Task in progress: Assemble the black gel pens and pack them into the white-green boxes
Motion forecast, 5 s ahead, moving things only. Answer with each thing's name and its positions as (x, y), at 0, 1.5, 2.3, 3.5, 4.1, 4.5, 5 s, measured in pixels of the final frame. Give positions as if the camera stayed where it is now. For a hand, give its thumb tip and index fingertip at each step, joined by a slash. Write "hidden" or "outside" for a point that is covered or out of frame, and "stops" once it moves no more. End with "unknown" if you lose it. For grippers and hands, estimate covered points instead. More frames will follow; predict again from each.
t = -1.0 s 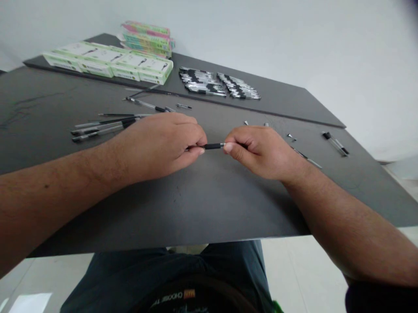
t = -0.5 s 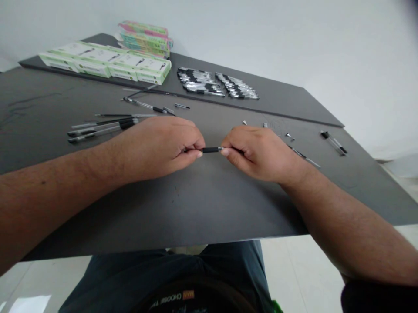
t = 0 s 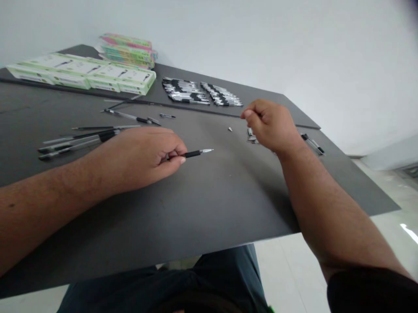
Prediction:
black gel pen: (182, 156) (178, 151) (180, 154) (181, 157) (181, 158) (187, 154) (206, 104)
clear pen cap with black clip: (251, 133) (232, 123) (214, 146) (208, 152) (202, 155) (202, 154) hidden
left hand: (181, 160)/(180, 160) (178, 153)/(178, 155) (179, 157)/(179, 157) (180, 160)/(182, 162) (179, 159)/(179, 161) (180, 156)/(181, 157) (180, 147)/(178, 150)
right hand: (244, 114)/(241, 120) (236, 126)/(235, 127) (216, 148)/(215, 147) (207, 157)/(213, 155) (202, 158)/(210, 157) (203, 154)/(196, 157) (219, 108)/(215, 106)

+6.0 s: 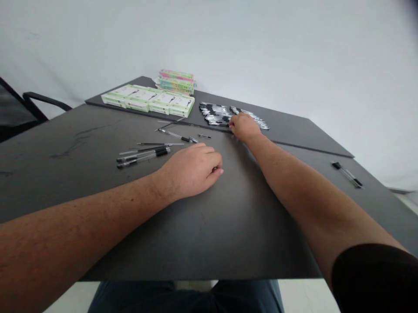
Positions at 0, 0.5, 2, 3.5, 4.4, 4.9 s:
clear pen barrel with black grip: (142, 154) (142, 154) (151, 154) (200, 164) (206, 167) (218, 173)
thin black ink refill: (326, 188) (326, 188) (326, 188) (326, 188) (330, 153) (320, 143)
left hand: (219, 170)/(214, 172) (223, 187)/(221, 192) (154, 154)/(149, 154) (209, 165)/(211, 160) (214, 169)/(213, 166) (227, 177)/(223, 178)
right hand: (232, 126)/(230, 126) (259, 144)/(256, 146) (266, 158)/(262, 161) (314, 163)/(309, 164) (323, 166)/(315, 161) (275, 136)/(273, 140)

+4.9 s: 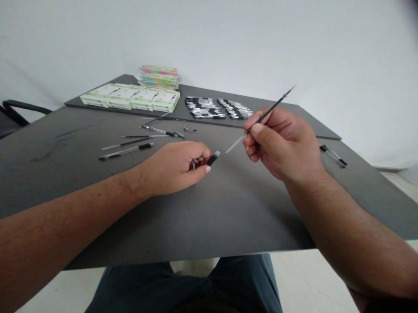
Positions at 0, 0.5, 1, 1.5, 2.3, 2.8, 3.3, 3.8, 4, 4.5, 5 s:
clear pen barrel with black grip: (198, 163) (202, 168) (203, 166) (202, 164) (202, 164) (200, 164) (202, 168) (203, 169) (203, 170) (204, 172) (206, 174)
silver pen tip cone: (287, 149) (287, 149) (287, 149) (287, 149) (284, 149) (237, 157) (237, 158) (234, 162) (232, 164) (227, 168) (227, 171)
left hand: (206, 167)/(204, 168) (208, 171)/(206, 172) (208, 168)/(206, 169) (206, 166)/(203, 167) (206, 166)/(203, 167) (204, 166)/(204, 167) (205, 171)/(207, 172) (205, 171)/(208, 173) (206, 172)/(210, 173) (207, 173)/(211, 175) (208, 175)/(212, 177)
right hand: (242, 121)/(244, 125) (236, 136)/(234, 140) (251, 131)/(242, 123) (282, 134)/(278, 134) (287, 147)/(288, 152) (236, 158)/(238, 156) (234, 162)/(233, 160) (234, 165)/(230, 165) (232, 167)/(228, 168) (230, 169)/(225, 171) (226, 170)/(229, 175)

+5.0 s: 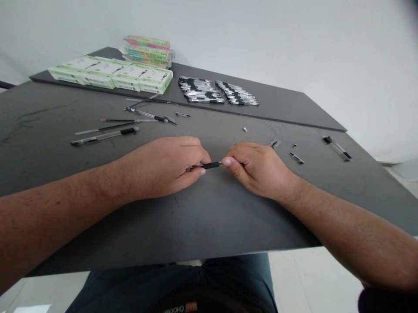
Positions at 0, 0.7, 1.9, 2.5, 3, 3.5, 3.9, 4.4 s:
silver pen tip cone: (223, 163) (226, 163) (229, 160) (228, 158) (230, 159) (230, 160) (232, 157) (280, 117)
left hand: (201, 168)/(206, 170) (201, 168)/(206, 170) (200, 162)/(205, 163) (199, 160)/(203, 160) (201, 162)/(206, 162) (200, 162)/(206, 162) (200, 163)/(205, 163) (198, 158)/(202, 158)
right hand: (221, 162)/(224, 169) (221, 167)/(223, 168) (224, 168)/(224, 166) (225, 164)/(225, 162) (230, 162)/(227, 164) (228, 163)/(228, 165) (229, 162)/(228, 162) (276, 121)/(277, 120)

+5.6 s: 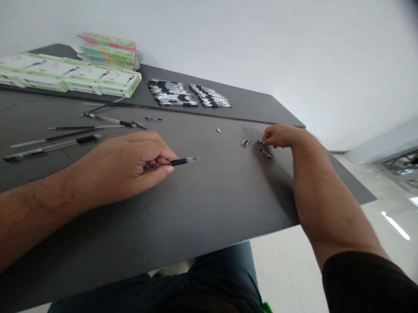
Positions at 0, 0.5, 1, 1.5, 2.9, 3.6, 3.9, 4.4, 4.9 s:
silver pen tip cone: (260, 142) (253, 139) (252, 128) (182, 154) (177, 164) (174, 167) (181, 168) (186, 168) (181, 168)
left hand: (170, 163)/(172, 164) (170, 163)/(171, 163) (170, 166)/(173, 164) (168, 163)/(173, 162) (171, 168)/(177, 168) stops
right hand: (266, 146)/(263, 146) (256, 141)/(252, 139) (252, 130)/(253, 132) (198, 158)/(203, 153) (196, 168)/(197, 167) (192, 164)/(199, 170) (190, 167)/(199, 173) (188, 165)/(200, 176) (189, 165)/(199, 171)

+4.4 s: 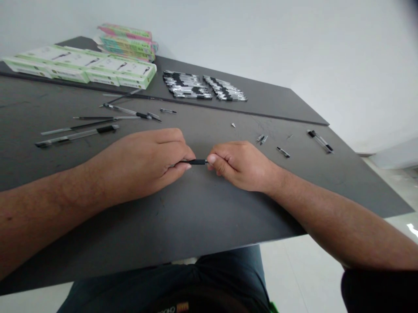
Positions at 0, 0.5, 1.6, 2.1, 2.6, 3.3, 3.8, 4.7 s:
clear pen barrel with black grip: (185, 163) (185, 160) (189, 161) (180, 157) (178, 153) (179, 151) (180, 151) (182, 155)
silver pen tip cone: (208, 162) (210, 159) (217, 153) (208, 151) (205, 146) (207, 144) (207, 144) (208, 150)
clear pen cap with black clip: (283, 151) (283, 151) (283, 151) (283, 151) (283, 151) (287, 126) (221, 140) (208, 147)
left hand: (185, 162)/(190, 164) (184, 161)/(190, 162) (190, 160)/(191, 160) (183, 159)/(186, 161) (183, 154)/(182, 155) (183, 153)/(184, 156) (182, 152)/(185, 156) (183, 157)/(188, 158)
right hand: (203, 159)/(214, 171) (205, 159)/(213, 165) (211, 160)/(215, 156) (218, 138)/(219, 141) (278, 143)/(285, 143) (280, 126)/(285, 130) (220, 138)/(216, 137) (214, 151)/(219, 142)

